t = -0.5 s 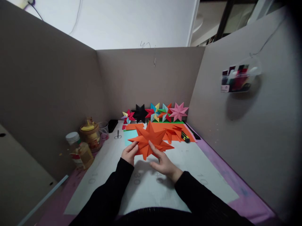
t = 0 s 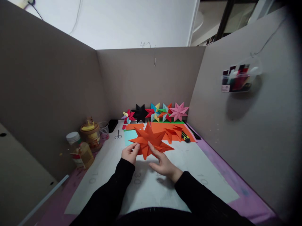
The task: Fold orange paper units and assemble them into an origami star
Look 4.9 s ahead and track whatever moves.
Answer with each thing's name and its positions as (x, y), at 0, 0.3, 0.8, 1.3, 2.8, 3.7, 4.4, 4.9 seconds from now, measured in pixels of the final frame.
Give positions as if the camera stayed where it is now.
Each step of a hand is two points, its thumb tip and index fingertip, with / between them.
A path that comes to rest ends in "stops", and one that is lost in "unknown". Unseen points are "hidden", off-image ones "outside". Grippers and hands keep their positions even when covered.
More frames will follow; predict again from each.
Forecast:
orange origami star: (150, 141) (149, 141) (148, 141) (147, 143) (154, 137) (144, 146) (153, 138) (145, 145)
left hand: (139, 145)/(139, 144) (137, 145)/(139, 147) (139, 146)/(138, 144) (139, 144)/(135, 148) (138, 145)/(138, 151) (140, 145)/(140, 144) (138, 143)/(138, 141) (140, 147)/(140, 145)
right hand: (150, 164)/(148, 143) (150, 165)/(148, 142) (149, 165)/(149, 142) (149, 165)/(149, 142) (154, 153)/(155, 137) (151, 162)/(146, 145) (159, 152)/(155, 139) (159, 159)/(150, 146)

